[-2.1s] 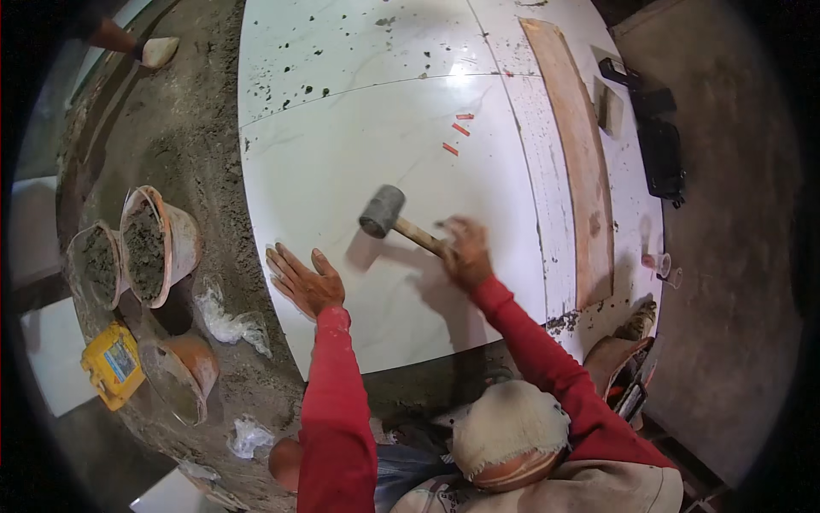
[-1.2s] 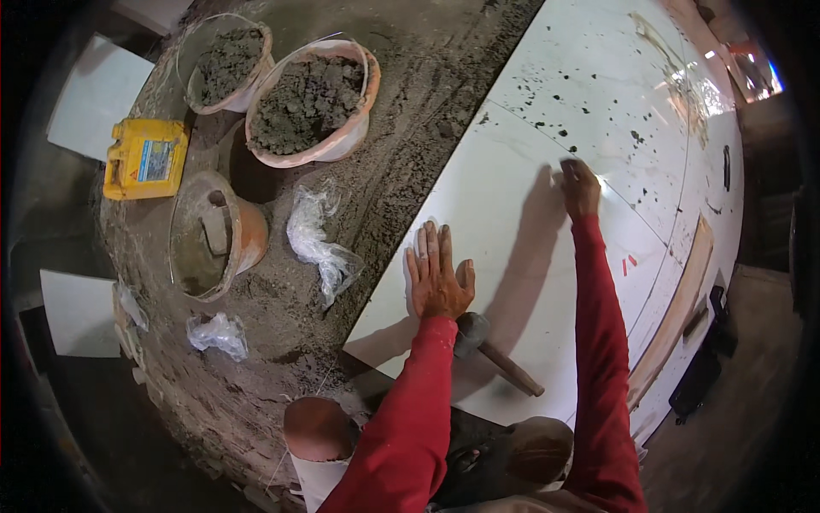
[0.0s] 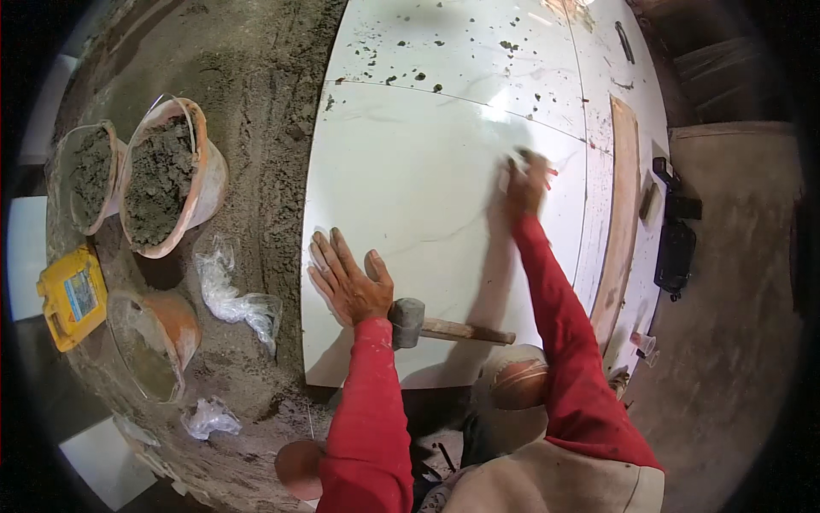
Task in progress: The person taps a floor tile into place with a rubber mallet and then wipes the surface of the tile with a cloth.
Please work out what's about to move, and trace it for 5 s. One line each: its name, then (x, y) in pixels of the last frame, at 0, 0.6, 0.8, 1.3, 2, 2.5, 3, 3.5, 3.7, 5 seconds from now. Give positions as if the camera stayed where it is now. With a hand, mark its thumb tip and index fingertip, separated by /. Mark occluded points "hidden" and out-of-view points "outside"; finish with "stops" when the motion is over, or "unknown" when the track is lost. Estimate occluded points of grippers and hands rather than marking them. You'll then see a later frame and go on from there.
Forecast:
rubber mallet with wooden handle: (438, 328) (438, 328) (438, 328) (438, 328) (438, 328) (438, 328) (438, 328) (438, 328) (438, 328) (499, 219)
small red tile spacer: (547, 183) (590, 150) (585, 140) stops
small red tile spacer: (553, 172) (553, 172) (553, 172) (553, 172) (574, 206) (569, 331) (592, 157) (589, 157) stops
right hand: (499, 154)/(509, 146) (586, 156)/(587, 152) (589, 139)/(588, 139) (583, 139)/(584, 141) (573, 201)/(574, 196) (574, 323)/(573, 323) (591, 152)/(593, 155) (587, 153)/(591, 156) (586, 153)/(591, 155) (486, 272)/(487, 263)

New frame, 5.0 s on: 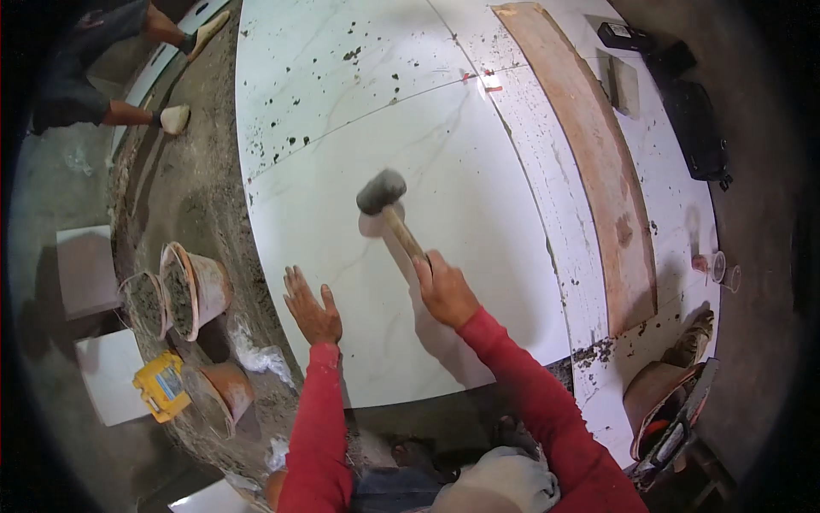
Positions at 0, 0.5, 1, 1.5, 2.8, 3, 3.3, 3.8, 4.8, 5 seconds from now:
rubber mallet with wooden handle: (393, 221) (271, 194) (348, 222) (374, 221) stops
right hand: (415, 275)/(417, 264) (303, 256)/(311, 243) (375, 258)/(377, 252) (497, 89)/(506, 83) (496, 80)/(500, 74) (492, 79)/(503, 76) (489, 79)/(499, 78) (472, 86)/(486, 85) (705, 280)/(703, 287) (705, 281)/(703, 289)

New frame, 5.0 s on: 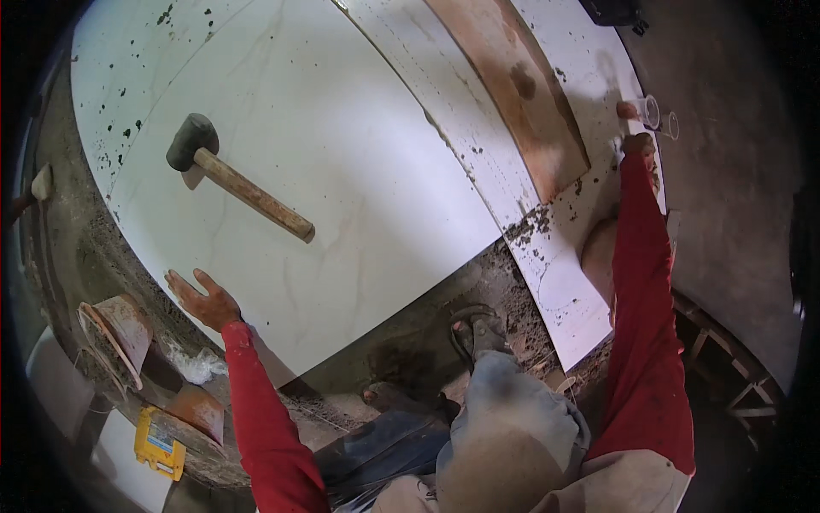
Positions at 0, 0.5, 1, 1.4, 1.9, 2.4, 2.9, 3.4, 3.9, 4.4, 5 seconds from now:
rubber mallet with wooden handle: (224, 174) (224, 174) (224, 174) (224, 174) (224, 174) (224, 174) (224, 174) (126, 209) (223, 40) (84, 249) (85, 210)
right hand: (637, 133)/(636, 141) (506, 218)/(508, 215) (501, 213)/(505, 212) (498, 214)/(506, 214) (496, 210)/(502, 207) (493, 213)/(501, 215) (253, 195)/(266, 160) (172, 210)/(161, 190) (258, 64)/(274, 50) (88, 223)/(85, 221) (74, 198)/(74, 202)

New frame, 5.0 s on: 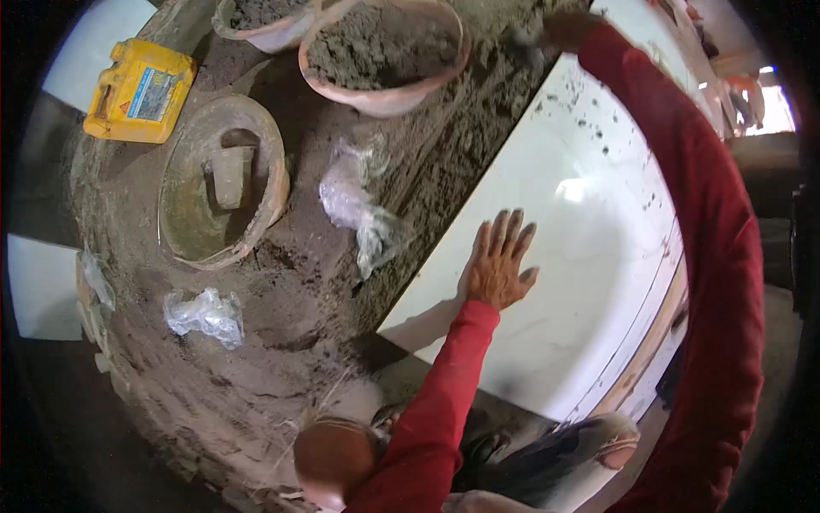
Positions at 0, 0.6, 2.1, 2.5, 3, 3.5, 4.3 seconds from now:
rubber mallet with wooden handle: (529, 47) hidden (398, 390) (372, 446) (416, 387) (418, 398) (531, 451)
left hand: (537, 268)/(532, 222) (537, 266)/(531, 221) (389, 317)/(429, 289) (378, 320)/(410, 299) (386, 317)/(417, 293) (382, 320)/(412, 297) (377, 325)/(409, 299)
right hand: (551, 41)/(534, 30) (537, 37)/(529, 25) (425, 408)/(417, 385) (403, 446)/(395, 433) (429, 410)/(422, 391) (444, 420)/(443, 399) (538, 463)/(541, 459)

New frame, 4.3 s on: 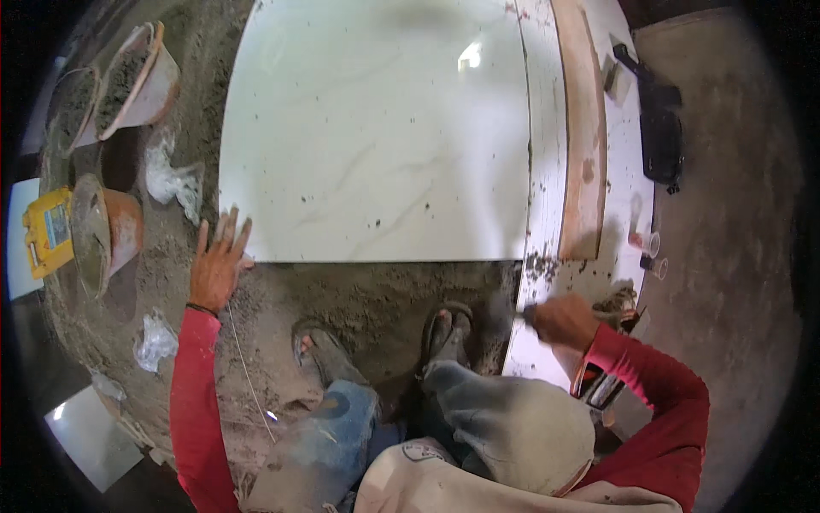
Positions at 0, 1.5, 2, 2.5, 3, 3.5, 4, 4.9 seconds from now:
rubber mallet with wooden handle: (510, 314) (428, 309) (404, 268) outside outside outside (375, 47) (405, 61)
left hand: (247, 260)/(246, 219) (261, 264)/(260, 220) (265, 262)/(260, 218) (302, 133)/(273, 103) (303, 100)/(270, 74) (301, 78)/(270, 55) (310, 41)/(287, 18) (331, 7)/outside
right hand: (531, 326)/(534, 320) (461, 320)/(440, 306) (433, 292)/(441, 275) outside outside outside (374, 44)/(383, 57) (395, 66)/(399, 67)

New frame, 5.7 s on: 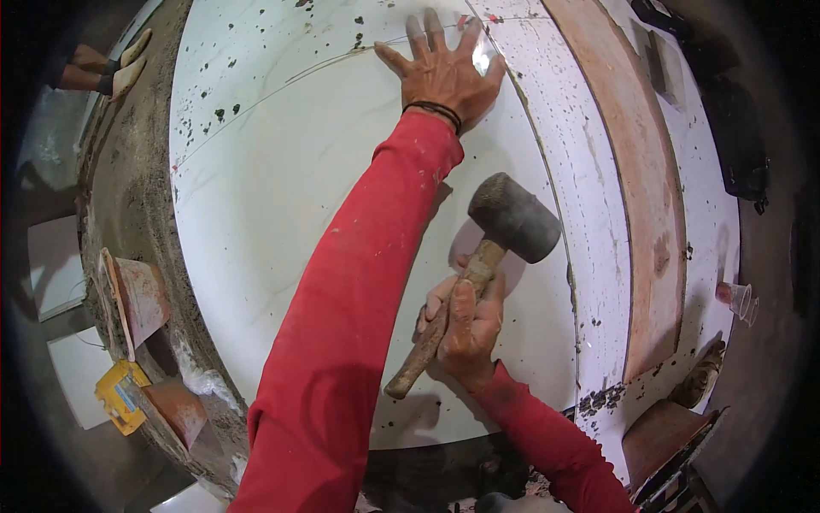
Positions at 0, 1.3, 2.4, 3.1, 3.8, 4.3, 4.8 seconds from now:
rubber mallet with wooden handle: (487, 256) (486, 268) (395, 418) (374, 427) (320, 479) (331, 443) (346, 423)
left hand: (499, 56)/(472, 14) (379, 303)/(357, 260) (289, 376)/(268, 351) (286, 378)/(268, 353) (276, 387)/(266, 364) (271, 388)/(260, 365) (268, 392)/(257, 370)
right hand: (464, 284)/(461, 260) (477, 284)/(466, 268) (409, 443)/(412, 426) (399, 454)/(408, 437) (360, 487)/(364, 467) (374, 469)/(383, 452) (381, 454)/(390, 438)

